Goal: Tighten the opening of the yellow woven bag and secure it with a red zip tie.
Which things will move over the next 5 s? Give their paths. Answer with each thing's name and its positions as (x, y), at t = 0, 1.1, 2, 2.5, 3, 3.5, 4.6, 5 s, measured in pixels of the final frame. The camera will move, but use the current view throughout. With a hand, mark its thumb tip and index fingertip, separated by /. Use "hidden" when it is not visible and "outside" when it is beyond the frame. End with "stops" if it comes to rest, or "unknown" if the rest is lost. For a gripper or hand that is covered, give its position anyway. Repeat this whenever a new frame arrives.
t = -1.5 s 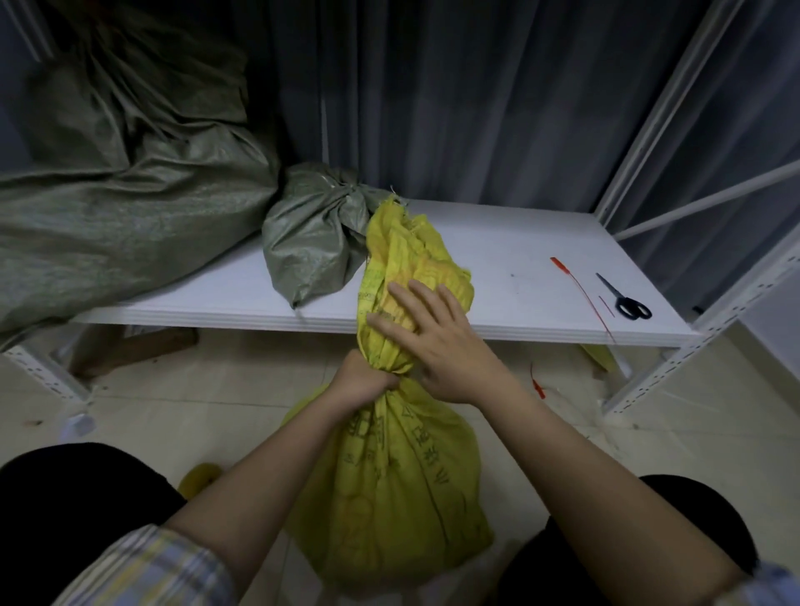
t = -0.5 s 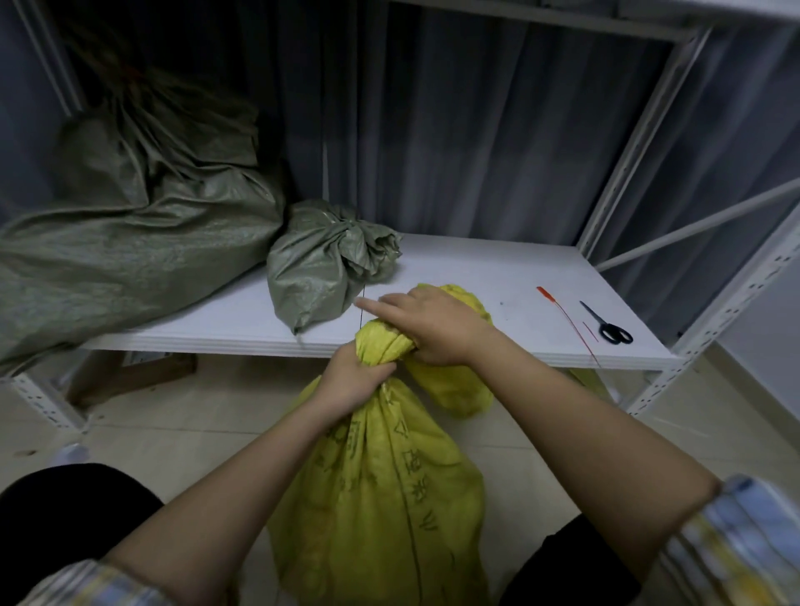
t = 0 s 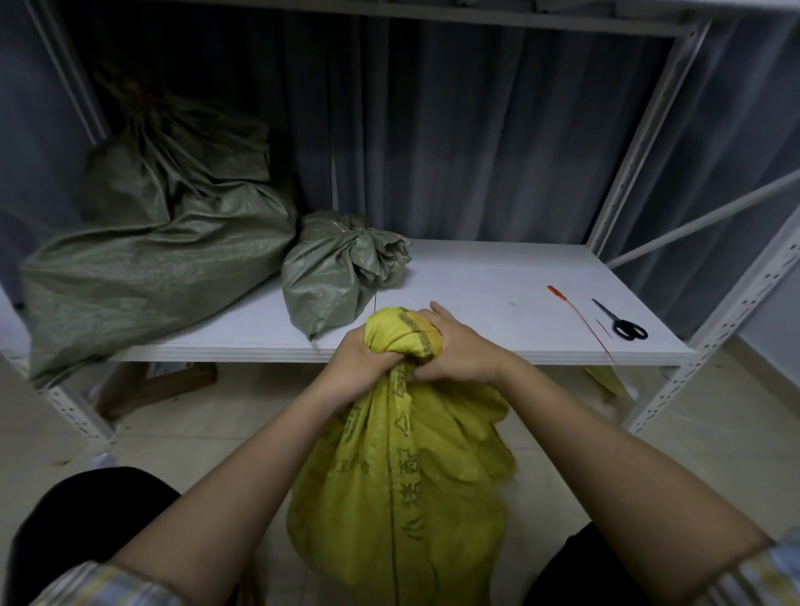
yellow woven bag: (400, 456) (413, 447) (410, 463) (413, 479) (401, 487) (412, 472) (424, 462) (434, 484)
left hand: (403, 351)/(406, 322) (395, 356)/(403, 332) (396, 365)/(392, 338) (427, 370)/(419, 349) (439, 388)/(427, 373) (440, 423)/(398, 369) (442, 377)/(436, 360) (485, 412)/(449, 379)
right hand: (404, 379)/(398, 317) (437, 381)/(439, 349) (427, 422)/(416, 387) (377, 438)/(416, 385) (398, 415)/(412, 412) (405, 413)/(416, 404) (400, 413)/(415, 390) (435, 413)/(438, 412)

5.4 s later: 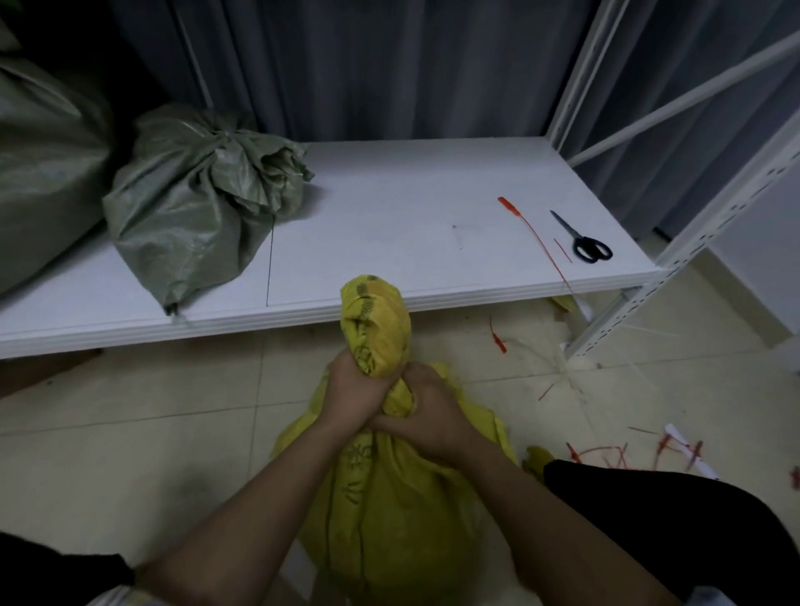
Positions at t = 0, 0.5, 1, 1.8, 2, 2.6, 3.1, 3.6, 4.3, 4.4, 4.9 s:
yellow woven bag: (385, 469) (413, 440) (443, 414) (443, 399) (438, 406) (388, 493) (371, 521) (383, 501) (390, 494) (388, 490) (384, 495)
red zip tie: (532, 231) (532, 231) (536, 224) (498, 242) (485, 246) (337, 312) (326, 373) (336, 366) (313, 365) (314, 376) (306, 391)
left hand: (405, 356)/(386, 338) (438, 332)/(404, 313) (456, 324)/(427, 311) (452, 319)/(425, 304) (451, 325)/(418, 310) (396, 394)/(361, 351) (391, 423)/(358, 384) (408, 408)/(372, 370) (405, 397)/(363, 357) (403, 394)/(363, 360) (396, 428)/(360, 390)
right hand: (359, 417)/(378, 374) (487, 319)/(479, 309) (541, 267)/(535, 266) (535, 257)/(528, 254) (518, 258)/(514, 257) (426, 348)/(420, 345) (412, 411)/(400, 408) (415, 416)/(405, 416) (410, 400)/(412, 409) (407, 400)/(414, 406) (410, 403)/(404, 399)

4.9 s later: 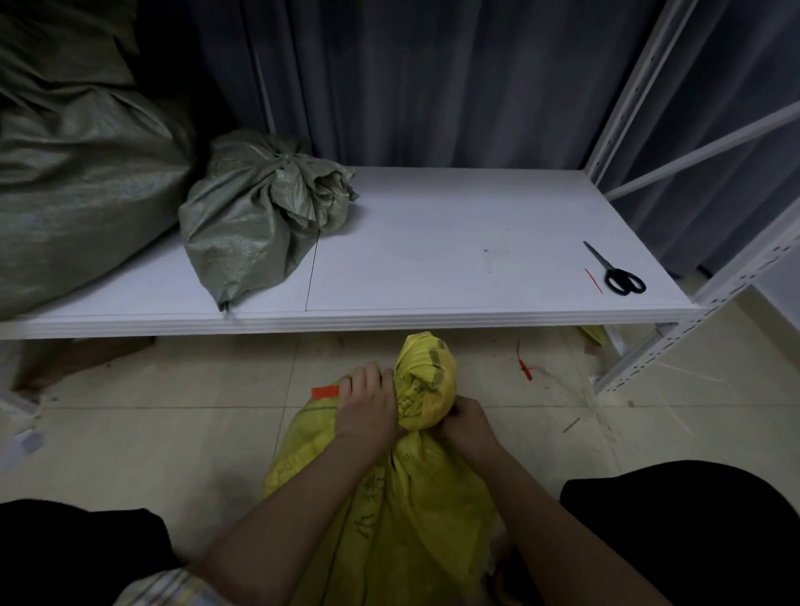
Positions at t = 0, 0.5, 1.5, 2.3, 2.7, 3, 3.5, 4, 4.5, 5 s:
yellow woven bag: (394, 500) (394, 493) (394, 485) (388, 486) (388, 485) (381, 482) (376, 484) (377, 487) (375, 488) (374, 494)
red zip tie: (331, 392) (334, 362) (325, 384) (320, 381) (323, 377) (326, 370) (318, 375) (362, 384) stops
left hand: (411, 436)/(380, 396) (423, 408)/(384, 366) (411, 391)/(384, 368) (405, 391)/(380, 376) (392, 393)/(384, 378) (388, 406)/(382, 392) (375, 400)/(387, 391) (362, 394)/(374, 394) (371, 395)/(377, 389) (347, 363)/(364, 373)
right hand: (427, 415)/(421, 410) (426, 409)/(431, 414) (442, 420)/(442, 426) (421, 433)/(418, 434) (396, 412)/(400, 413) (392, 405)/(393, 405) (372, 416)/(376, 418) (376, 408)/(382, 400) (383, 393)/(388, 404) (367, 395)/(368, 395)

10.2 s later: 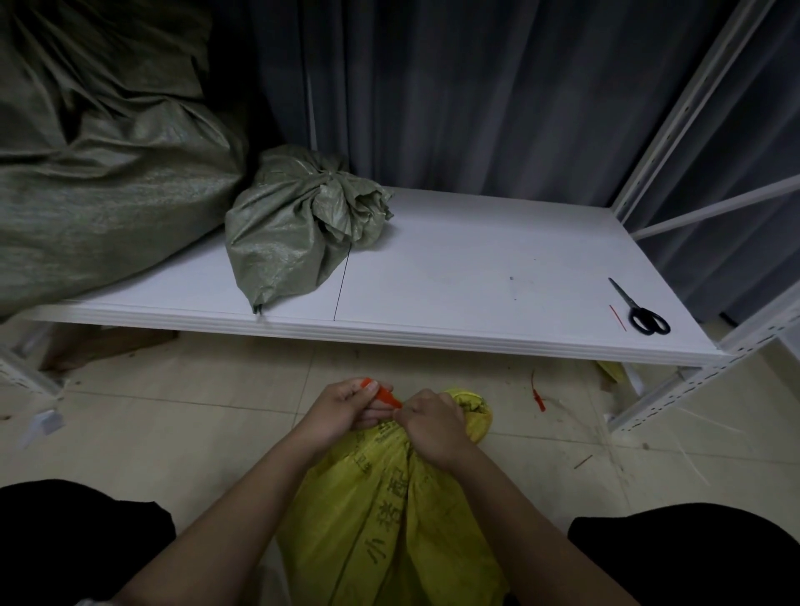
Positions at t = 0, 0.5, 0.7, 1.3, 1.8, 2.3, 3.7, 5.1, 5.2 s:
yellow woven bag: (390, 506) (389, 510) (388, 510) (389, 508) (391, 512) (391, 509) (387, 513) (394, 525) (390, 525)
red zip tie: (389, 397) (387, 397) (387, 397) (390, 397) (389, 398) (390, 399) (393, 407) (387, 433) (382, 436)
left hand: (379, 384)/(394, 389) (378, 384)/(392, 388) (377, 384)/(393, 387) (381, 385)/(395, 388) (381, 385)/(395, 388) (384, 387)/(398, 388) (394, 392)/(402, 394) (369, 416)/(364, 423) (365, 420)/(361, 428)
right hand: (399, 404)/(393, 413) (396, 402)/(390, 413) (395, 402)/(388, 413) (400, 401)/(390, 411) (399, 401)/(393, 417) (399, 400)/(395, 417) (393, 400)/(393, 416) (431, 421)/(414, 410) (424, 434)/(409, 418)

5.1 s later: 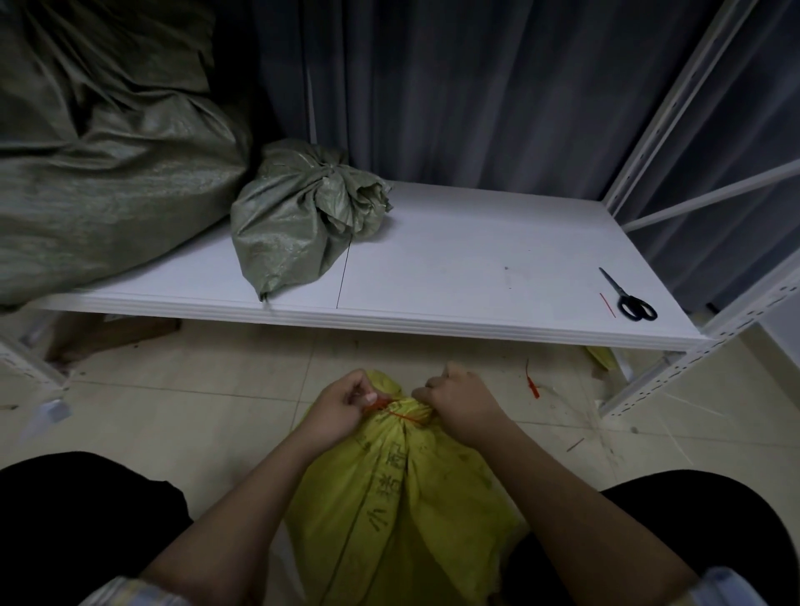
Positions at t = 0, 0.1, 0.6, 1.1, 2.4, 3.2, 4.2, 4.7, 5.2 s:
yellow woven bag: (398, 494) (394, 494) (391, 493) (385, 495) (380, 491) (374, 503) (377, 504) (383, 500) (385, 507)
red zip tie: (390, 410) (385, 412) (386, 415) (382, 417) (369, 408) (361, 404) (382, 406) (392, 418) (399, 430)
left hand: (373, 394)/(369, 400) (369, 398)/(366, 405) (367, 395)/(364, 403) (367, 399)/(365, 407) (356, 398)/(357, 407) (364, 399)/(369, 401) (366, 386)/(367, 388) (388, 418)/(389, 413) (395, 429)/(399, 428)
right hand: (431, 398)/(415, 389) (425, 410)/(410, 397) (417, 412)/(462, 383) (419, 392)/(425, 384) (380, 415)/(386, 389) (364, 392)/(364, 409) (392, 406)/(386, 398) (390, 422)/(398, 419) (406, 430)/(405, 428)

